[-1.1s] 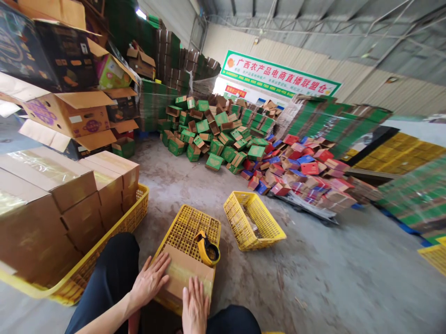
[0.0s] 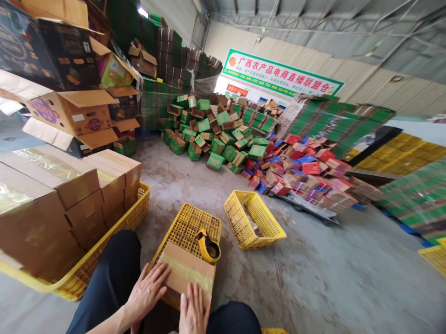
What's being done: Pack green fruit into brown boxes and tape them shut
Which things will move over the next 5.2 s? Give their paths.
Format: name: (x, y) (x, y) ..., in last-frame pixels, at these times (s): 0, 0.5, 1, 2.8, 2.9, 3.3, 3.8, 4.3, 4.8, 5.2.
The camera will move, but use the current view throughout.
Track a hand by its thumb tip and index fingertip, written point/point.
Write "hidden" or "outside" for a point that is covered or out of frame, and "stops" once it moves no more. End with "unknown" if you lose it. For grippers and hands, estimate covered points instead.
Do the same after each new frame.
left hand: (165, 285)/(172, 269) (169, 286)/(177, 271) (168, 286)/(177, 271) (172, 263)/(171, 247) (172, 263)/(171, 247) (173, 267)/(173, 250) (180, 281)/(189, 268) (166, 274)/(169, 257) (171, 289)/(173, 269) (167, 288)/(177, 274)
right hand: (182, 295)/(188, 282) (171, 290)/(177, 279) (171, 282)/(174, 269) unknown

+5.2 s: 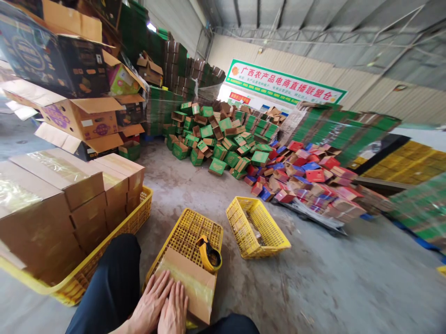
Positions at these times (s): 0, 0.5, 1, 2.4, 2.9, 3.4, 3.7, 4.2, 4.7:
left hand: (166, 296)/(176, 281) (165, 294)/(171, 274) (165, 287)/(170, 268) (162, 280)/(164, 261) (159, 267)/(164, 261) (160, 263)/(164, 254) (163, 267)/(167, 257) (169, 269)/(169, 253) (172, 266)/(171, 251)
right hand: (168, 297)/(170, 282) (177, 304)/(182, 289) (191, 307)/(200, 298) (174, 294)/(183, 284) (159, 281)/(163, 266) (158, 271)/(162, 255) (164, 273)/(168, 258) (193, 292)/(201, 278) unknown

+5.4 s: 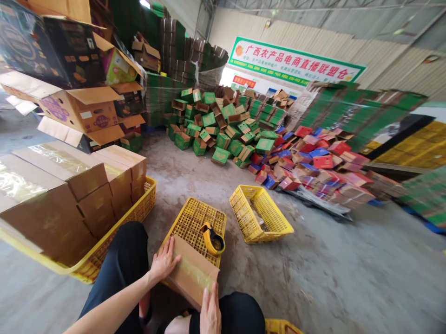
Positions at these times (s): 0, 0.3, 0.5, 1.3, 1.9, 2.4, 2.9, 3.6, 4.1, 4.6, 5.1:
small taped brown cardboard box: (190, 272) (189, 272) (189, 272) (189, 271) (187, 271) (187, 270) (187, 269) (186, 255) (197, 264) (197, 262) (197, 259)
left hand: (176, 255)/(172, 238) (173, 255)/(170, 239) (170, 269)/(169, 242) (165, 276)/(170, 244) (166, 287)/(180, 265) (172, 282)/(182, 265) (157, 269)/(162, 249) (174, 255)/(178, 231) (204, 312)/(217, 275) (191, 258)/(194, 238) (190, 269)/(192, 243)
right hand: (206, 299)/(207, 281) (203, 294)/(213, 281) (199, 295)/(216, 278) (198, 297)/(211, 282) (190, 297)/(208, 284) (175, 281)/(179, 264) (199, 290)/(208, 277) (202, 272)/(206, 269) (210, 289)/(209, 268) (205, 280)/(212, 267) (208, 275)/(212, 262)

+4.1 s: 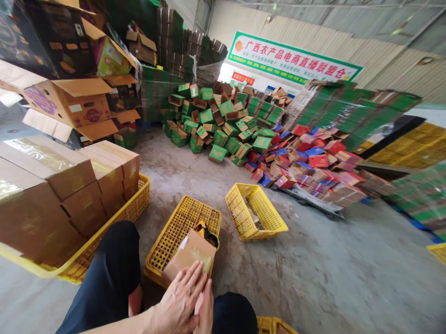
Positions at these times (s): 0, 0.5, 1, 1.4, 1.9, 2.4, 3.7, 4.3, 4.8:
left hand: (195, 315)/(209, 277) (183, 259)/(187, 239) (181, 271)/(184, 244) (181, 276)/(183, 246) (186, 285)/(186, 247) (186, 282)/(191, 250) (180, 276)/(185, 248) (185, 270)/(187, 242) (187, 277)/(193, 253)
right hand: (203, 290)/(203, 269) (198, 282)/(206, 268) (200, 276)/(206, 263) (205, 257)/(207, 247) (196, 283)/(207, 265) (199, 273)/(211, 258) (179, 264)/(193, 247) (175, 265)/(183, 247) (185, 284)/(191, 264)

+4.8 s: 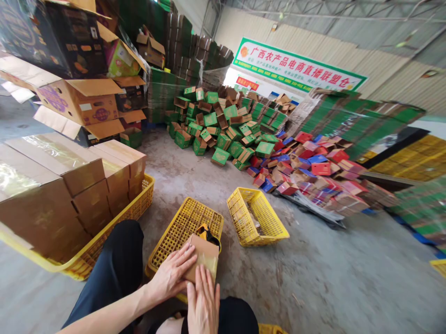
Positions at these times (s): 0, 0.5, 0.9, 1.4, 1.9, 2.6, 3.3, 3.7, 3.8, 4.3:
left hand: (190, 279)/(198, 256) (185, 279)/(198, 264) (189, 281)/(206, 264) (195, 283)/(206, 270) (196, 283)/(207, 270) (201, 287)/(212, 271) (202, 292)/(208, 277) (202, 286)/(208, 278) (199, 280)/(206, 266) (194, 265)/(195, 241)
right hand: (189, 286)/(195, 266) (194, 288)/(211, 269) (198, 285)/(204, 268) (198, 287)/(201, 272) (200, 286)/(209, 269) (203, 283)/(212, 270) (207, 295)/(209, 284) (211, 266)/(212, 260) (212, 268)/(213, 263) (213, 267)/(218, 259)

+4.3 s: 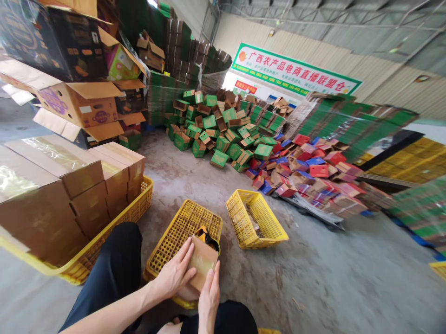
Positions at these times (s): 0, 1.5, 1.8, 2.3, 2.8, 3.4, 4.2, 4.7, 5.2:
small taped brown cardboard box: (197, 266) (196, 268) (196, 268) (198, 279) (204, 294) (181, 274) (180, 269) stops
left hand: (193, 267)/(193, 243) (190, 266)/(196, 247) (182, 271)/(190, 260) (184, 258)/(183, 264) unknown
right hand: (212, 269)/(217, 261) (191, 272)/(197, 256) (187, 271)/(198, 255) (199, 287)/(209, 270) (219, 302)/(231, 297) (207, 286)/(207, 278) (195, 282)/(206, 274) (189, 281)/(202, 273) (179, 285)/(190, 273)

